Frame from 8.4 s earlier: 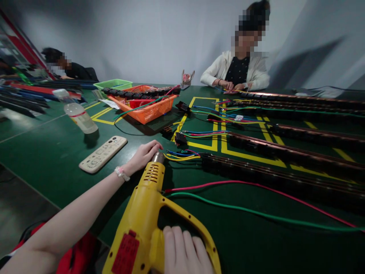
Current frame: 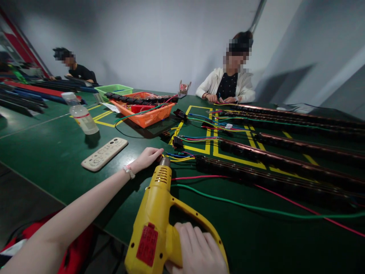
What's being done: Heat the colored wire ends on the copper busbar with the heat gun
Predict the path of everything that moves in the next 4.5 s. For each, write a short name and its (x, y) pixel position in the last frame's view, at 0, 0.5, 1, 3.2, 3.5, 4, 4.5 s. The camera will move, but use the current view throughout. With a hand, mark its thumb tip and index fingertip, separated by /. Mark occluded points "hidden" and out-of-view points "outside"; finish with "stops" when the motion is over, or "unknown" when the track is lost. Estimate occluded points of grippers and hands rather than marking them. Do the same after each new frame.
yellow heat gun: (156, 215) hidden hidden (163, 226) (159, 214) (172, 215) (192, 215)
left hand: (166, 149)/(157, 160) (164, 150)/(159, 161) (164, 150)/(159, 160) (166, 163)/(168, 159) (164, 161)/(166, 160) (166, 160)/(159, 162) (166, 160)/(160, 163)

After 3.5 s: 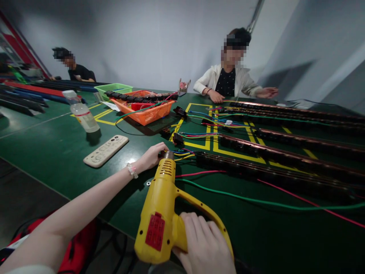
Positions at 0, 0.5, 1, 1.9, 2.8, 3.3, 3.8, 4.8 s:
yellow heat gun: (161, 205) (173, 207) (193, 207) (151, 209) (188, 208) hidden hidden (169, 206)
left hand: (165, 157)/(167, 155) (167, 156)/(160, 158) (167, 155)/(161, 159) (166, 149)/(161, 155) (165, 150)/(160, 157) stops
right hand: (183, 242)/(184, 214) (197, 244)/(196, 217) (219, 240)/(215, 223) (163, 241)/(175, 218) (213, 242)/(211, 223) unknown

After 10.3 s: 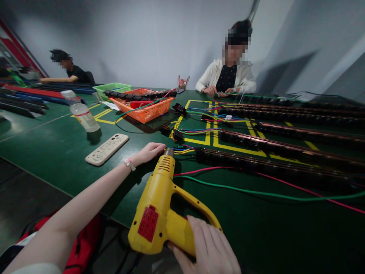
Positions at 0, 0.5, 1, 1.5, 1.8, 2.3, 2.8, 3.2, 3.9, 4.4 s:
yellow heat gun: (157, 199) (168, 198) (178, 197) (149, 197) (151, 198) (172, 199) (185, 199) (167, 197) (153, 196) (175, 198)
bunch of colored busbar wire ends: (182, 151) (177, 151) (176, 151) (182, 150) (182, 151) (178, 150) (178, 151) (178, 150) (182, 152) (175, 153)

